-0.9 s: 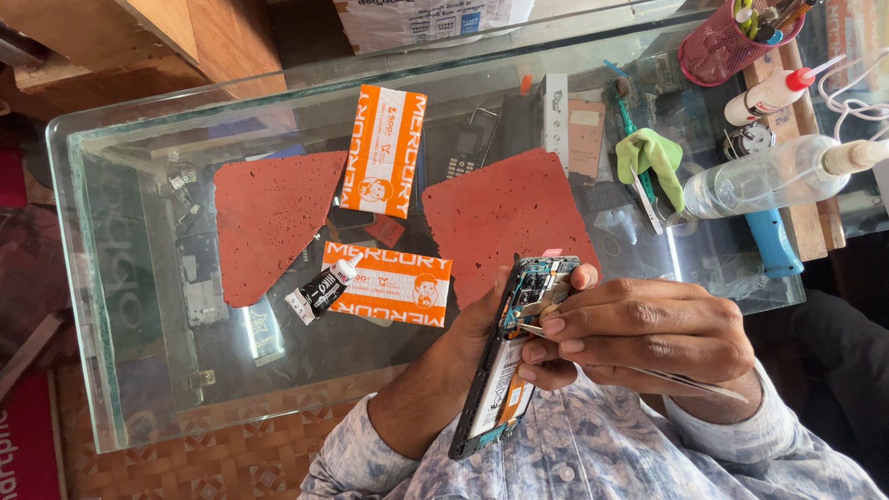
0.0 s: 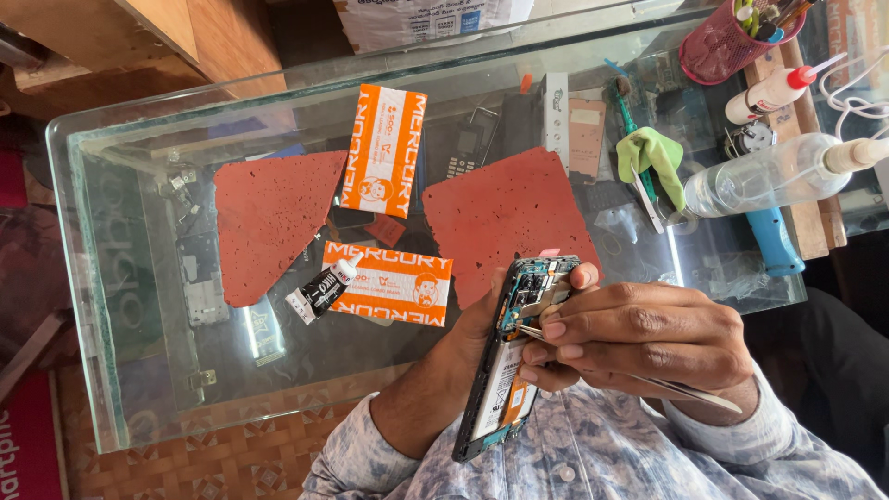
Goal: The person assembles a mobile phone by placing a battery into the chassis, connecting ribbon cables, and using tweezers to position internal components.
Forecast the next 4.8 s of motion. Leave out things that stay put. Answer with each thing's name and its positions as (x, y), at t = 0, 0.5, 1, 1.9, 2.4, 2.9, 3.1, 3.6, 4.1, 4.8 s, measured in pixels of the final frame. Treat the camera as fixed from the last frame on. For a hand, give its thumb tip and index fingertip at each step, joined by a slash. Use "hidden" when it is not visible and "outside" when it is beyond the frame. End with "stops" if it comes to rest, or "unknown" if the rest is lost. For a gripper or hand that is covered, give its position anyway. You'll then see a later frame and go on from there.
opened smartphone: (513, 357) (512, 356) (510, 356) (517, 355) (511, 350) (512, 348) (512, 345) (530, 264) (532, 236) (510, 237)
metal tweezers: (632, 372) (631, 372) (630, 368) (636, 372) (632, 370) (630, 367) (630, 363) (662, 270) (597, 280) (572, 254)
left hand: (493, 263)/(570, 293) (494, 264)/(568, 295) (490, 264)/(562, 295) (499, 264)/(571, 295) (492, 258)/(566, 287) (497, 259)/(565, 283) (497, 259)/(568, 279) (529, 208)/(519, 201) (498, 196)/(499, 193) (494, 284)/(475, 216)
right hand: (563, 318)/(557, 315) (559, 302)/(563, 323) (575, 348)/(566, 331) (608, 316)/(598, 309) (589, 314)/(562, 298) (588, 349)/(576, 323) (569, 332)/(557, 305) (622, 232)/(611, 226) (555, 256)/(557, 249) (545, 249)/(538, 232)

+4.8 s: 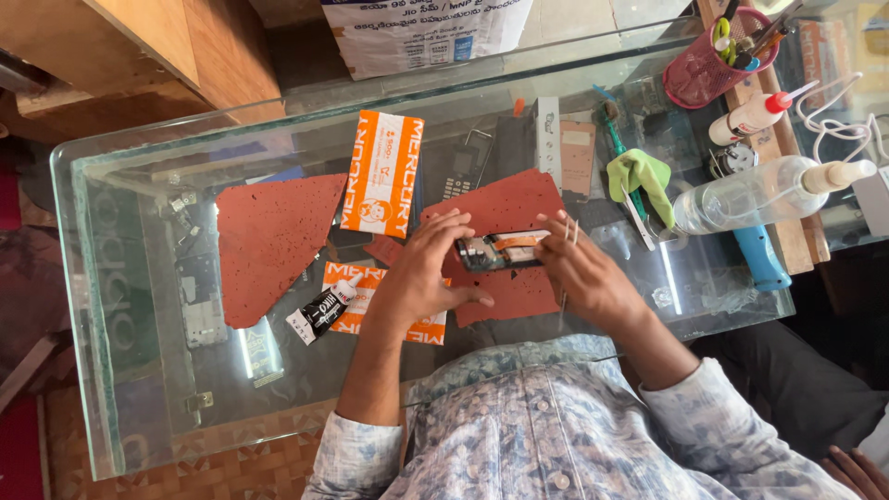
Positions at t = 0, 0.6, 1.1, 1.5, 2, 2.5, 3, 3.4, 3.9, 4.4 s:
metal tweezers: (567, 267) (568, 287) (593, 225) (597, 212) stops
left hand: (490, 298)/(470, 231) (504, 289)/(501, 255) (525, 278)/(506, 240) (521, 270)/(519, 233) (523, 273)/(519, 239) (529, 276)/(524, 244) (535, 275)/(529, 240) (529, 273)/(527, 241) (535, 282)/(516, 238) (547, 287)/(527, 240)
right hand: (540, 263)/(533, 246) (544, 289)/(545, 266) (598, 223)/(584, 197) (677, 299)/(653, 288) (593, 327)/(588, 305) (554, 336)/(558, 316) (547, 332)/(549, 310) (571, 310)/(589, 298) (571, 300)/(565, 294) (580, 300)/(567, 298)

